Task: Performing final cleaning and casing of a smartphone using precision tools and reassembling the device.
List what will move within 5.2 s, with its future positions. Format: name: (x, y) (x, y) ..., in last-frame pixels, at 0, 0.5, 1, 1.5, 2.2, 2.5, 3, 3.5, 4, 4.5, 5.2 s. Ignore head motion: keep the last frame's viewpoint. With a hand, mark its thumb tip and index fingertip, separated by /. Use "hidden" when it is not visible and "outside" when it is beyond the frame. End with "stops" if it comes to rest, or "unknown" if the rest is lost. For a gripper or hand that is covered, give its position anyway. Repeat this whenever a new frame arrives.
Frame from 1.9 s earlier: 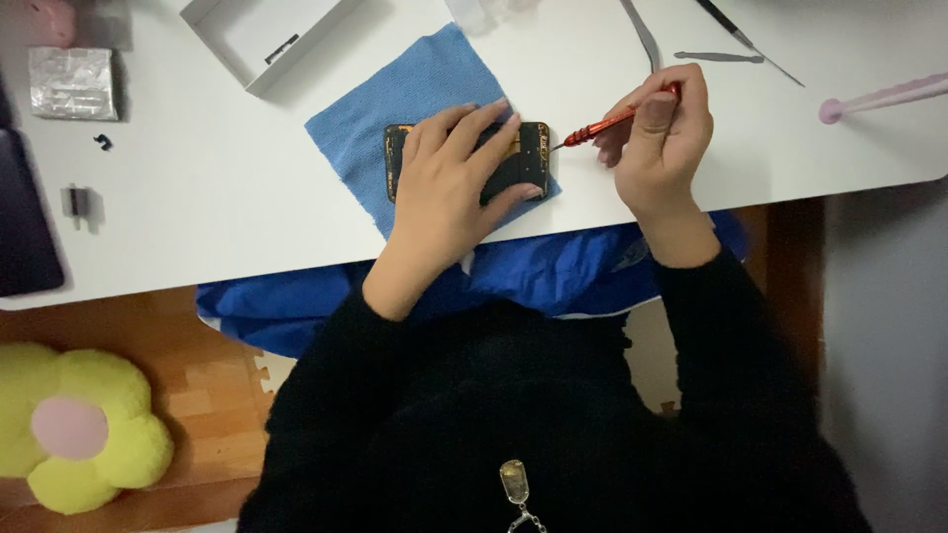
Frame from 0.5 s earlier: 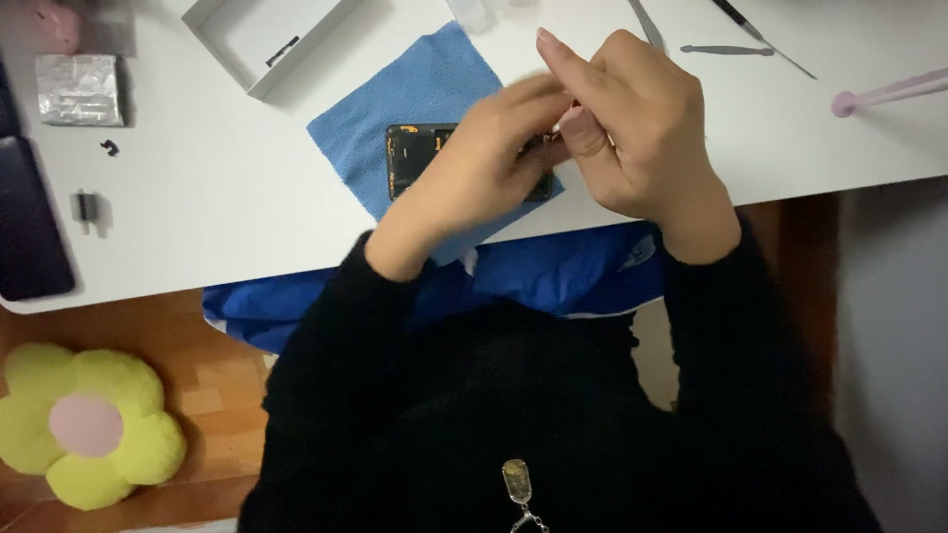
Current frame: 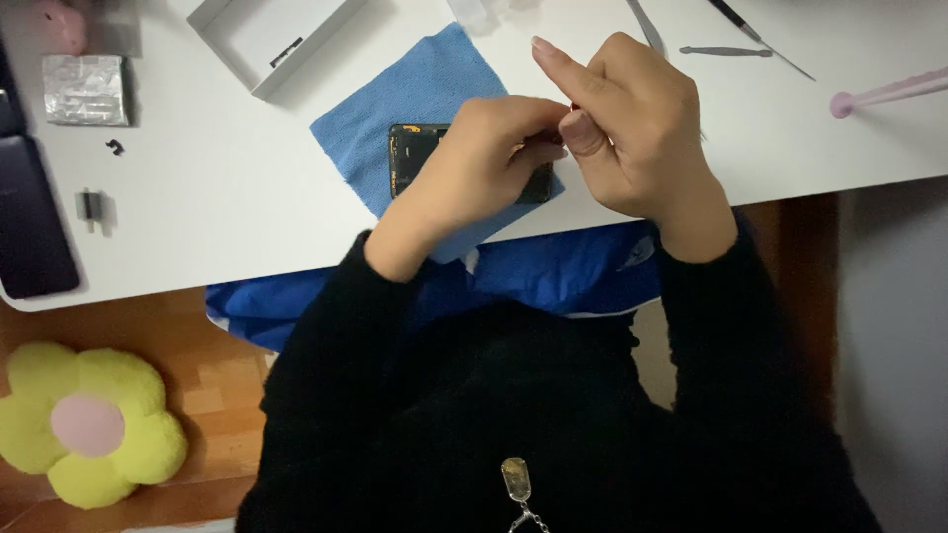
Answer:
red precision screwdriver: (573, 118) (573, 121) (570, 126) (567, 126) (566, 125) (575, 123) (584, 119) (581, 116) (572, 129) (557, 131) hidden
left hand: (565, 141)/(567, 145) (570, 144)/(569, 143) (570, 156)/(584, 94) (577, 147)/(564, 115) (573, 147)/(576, 60) (574, 154)/(584, 52) (579, 148)/(569, 104) (560, 140)/(587, 91) (568, 156)/(590, 46) (571, 152)/(584, 61) (472, 209)/(459, 109)
right hand: (571, 114)/(543, 51) (574, 119)/(547, 52) (578, 118)/(549, 54) (572, 121)/(541, 63) (570, 117)/(541, 56) (573, 116)/(541, 54) (570, 118)/(547, 54) (575, 113)/(553, 50) (576, 114)/(553, 50) (571, 111)/(550, 50) (651, 96)/(657, 115)

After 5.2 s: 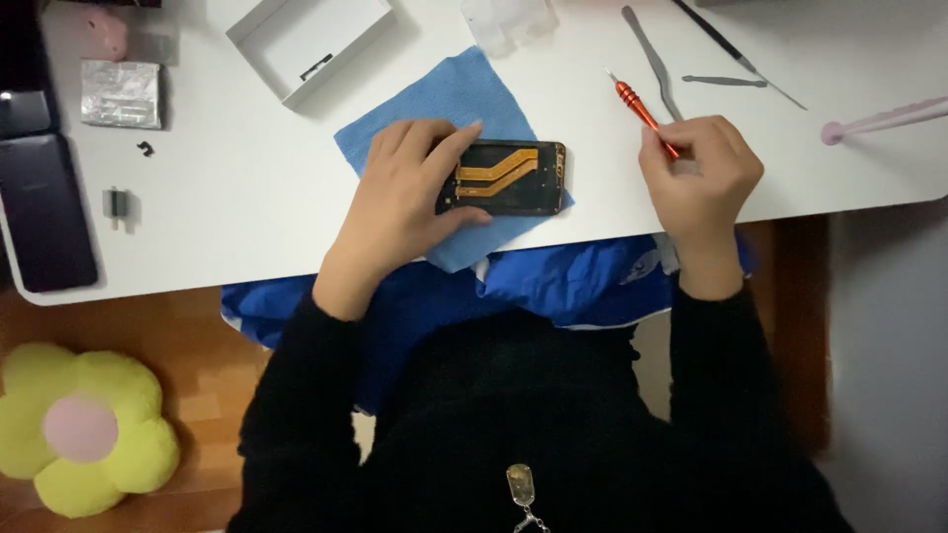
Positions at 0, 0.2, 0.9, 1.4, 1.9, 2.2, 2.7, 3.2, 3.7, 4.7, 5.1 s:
red precision screwdriver: (646, 117) (669, 106) (657, 159) stops
smartphone with orange flex cables: (486, 178) (485, 174) (457, 161) (454, 162) (455, 155) (455, 153) (452, 158) (452, 158) (452, 158) (445, 165) (446, 163)
phone back cover with stickers: hidden hidden hidden hidden hidden hidden (339, 154) (171, 214) stops
pink and white toothbrush: (901, 116) (901, 116) (901, 116) (901, 116) (901, 116) (901, 116) (901, 116) outside (595, 202) (462, 215) (507, 213)
metal tweezers: (659, 73) (659, 73) (700, 66) hidden hidden hidden (695, 69) stops
black-handled thin probe tool: (742, 61) (742, 61) (726, 77) hidden hidden hidden (718, 67) stops
small gray metal spudger: (726, 81) (726, 81) (747, 90) stops
left hand: (483, 219)/(476, 124) (488, 216)/(469, 135) (465, 202)/(438, 118) (461, 201)/(437, 107) (458, 207)/(434, 100) (454, 203)/(416, 87) (318, 186)/(260, 133) (157, 233)/(122, 211) (413, 236)/(407, 216) (402, 229)/(400, 225) (408, 229)/(405, 224)
right hand: (654, 118)/(659, 136) (657, 113)/(665, 121) (670, 103)/(680, 78) outside outside outside (469, 185)/(460, 160) (895, 99)/(890, 93) (603, 196)/(600, 191) (496, 228)/(473, 208) (527, 234)/(506, 211)

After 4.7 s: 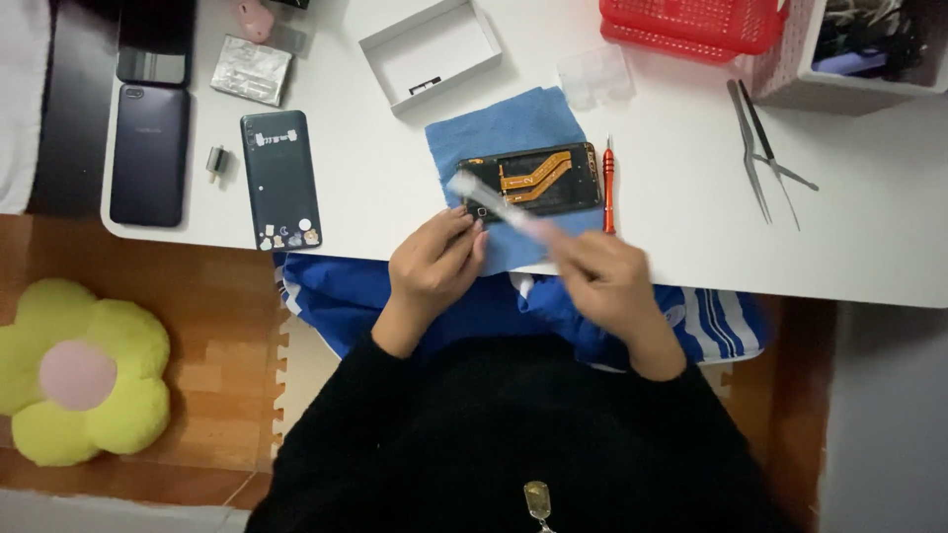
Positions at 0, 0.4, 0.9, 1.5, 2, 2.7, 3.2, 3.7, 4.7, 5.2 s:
red precision screwdriver: (609, 187) (609, 187) (609, 187) (609, 187) (609, 187) (611, 180) (644, 80) stops
pink and white toothbrush: (536, 228) (582, 233) (603, 226) (656, 225) (695, 235) (659, 185) (666, 199) (586, 206) (605, 241) (660, 211)
right hand: (562, 246)/(549, 224) (592, 256)/(579, 232) (613, 255)/(602, 231) (661, 257)/(654, 234) (699, 268)/(695, 239) (607, 227)/(653, 213) (668, 231)/(661, 202) (595, 232)/(583, 205) (623, 252)/(613, 229) (677, 228)/(665, 202)

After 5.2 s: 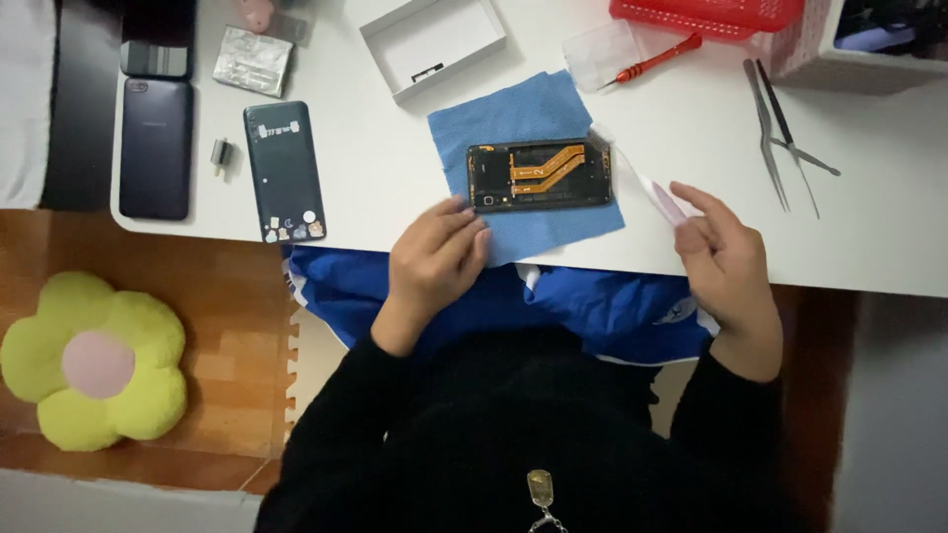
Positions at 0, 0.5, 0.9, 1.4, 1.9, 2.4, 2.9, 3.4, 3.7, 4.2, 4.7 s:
phone back cover with stickers: (284, 172) (289, 203) (445, 197) (447, 185) (457, 192) (431, 186) (421, 183) (433, 178) (559, 173) (566, 299) (544, 174)
pink and white toothbrush: (667, 204) (705, 187) (505, 206) (526, 216) (542, 210) (888, 191) (906, 182) (934, 169) outside stops
left hand: (483, 229)/(476, 226) (286, 265)/(300, 246) (397, 234)/(392, 207) (402, 232)/(396, 211) (405, 242)/(399, 223) (379, 234)/(365, 214) (372, 238)/(362, 221) (390, 235)/(383, 222) (574, 284)/(579, 271) (539, 326)/(543, 283) (527, 216)/(531, 146)
right hand: (686, 221)/(673, 194) (714, 208)/(711, 182) (551, 234)/(526, 197) (576, 242)/(550, 206) (579, 238)/(557, 204) (854, 202)/(864, 182) unknown

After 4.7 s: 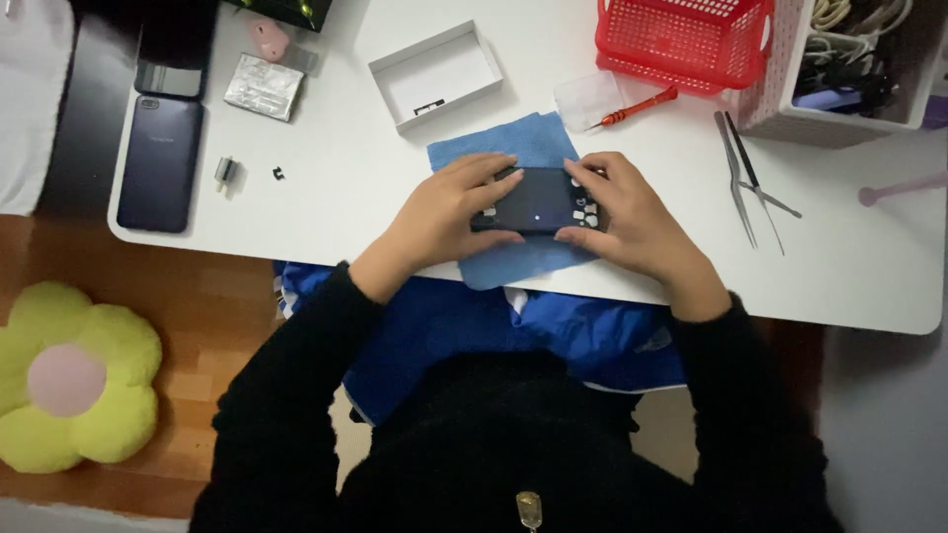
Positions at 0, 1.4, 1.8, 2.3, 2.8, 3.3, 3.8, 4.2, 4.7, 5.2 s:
smartphone with orange flex cables: (533, 201) (530, 183) (541, 163) (537, 115) (535, 182) (553, 193) (540, 185) (533, 201) (535, 213) (528, 226)
phone back cover with stickers: (533, 200) (529, 182) (541, 165) hidden hidden hidden hidden hidden hidden hidden
blue microfiber cloth: (518, 201) (510, 182) (516, 185) (508, 207) (493, 206) stops
left hand: (517, 238)/(523, 173) (512, 211)/(509, 165) (477, 198)/(492, 126) (471, 274)/(491, 153) (513, 183)/(514, 167) (527, 215)/(529, 197) (484, 191)/(488, 187) (498, 194)/(496, 170) (507, 208)/(509, 185) (504, 225)/(506, 207)
right hand: (558, 234)/(565, 159) (570, 194)/(569, 176) (614, 163)/(601, 162) (581, 153)/(570, 149) (551, 178)/(544, 201) (597, 157)/(588, 199) (585, 152)/(566, 163) (574, 170)/(557, 174) (551, 196)/(542, 187) (541, 210)/(527, 204)

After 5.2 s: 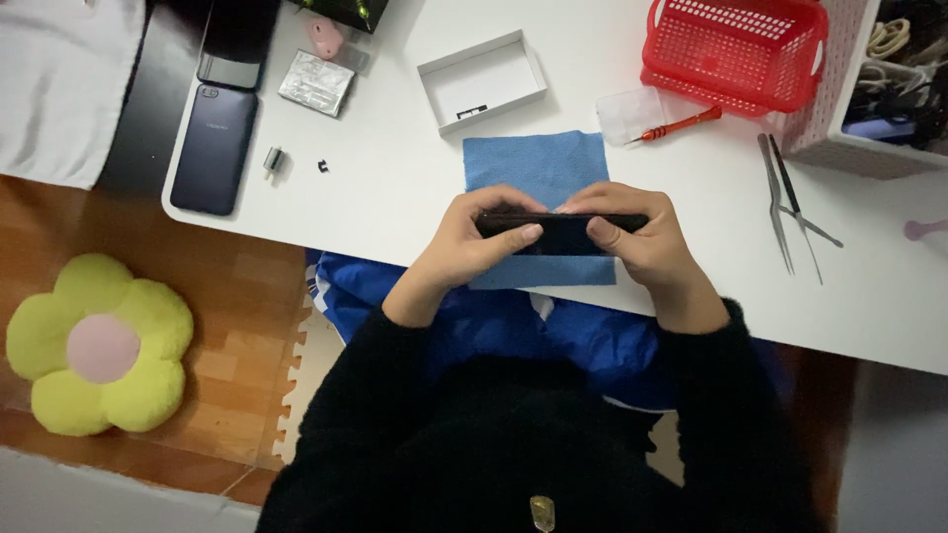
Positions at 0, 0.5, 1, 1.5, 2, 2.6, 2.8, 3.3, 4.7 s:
smartphone with orange flex cables: (563, 234) (559, 229) (576, 184) (588, 169) (564, 194) (561, 209) (558, 208) (544, 211) (538, 218)
left hand: (542, 231)/(544, 214) (546, 225)/(548, 208) (566, 211)/(557, 214) (572, 224)/(496, 140) (560, 250)/(552, 200) (535, 237)/(526, 225) (491, 230)/(500, 208) (500, 275)/(504, 208) (522, 282)/(503, 222)
right hand: (579, 220)/(566, 212) (577, 217)/(563, 205) (605, 195)/(604, 191) (610, 187)/(607, 190) (576, 203)/(576, 200) (586, 188)/(607, 134) (583, 184)/(600, 137) (569, 184)/(580, 141) (595, 155)/(594, 117)

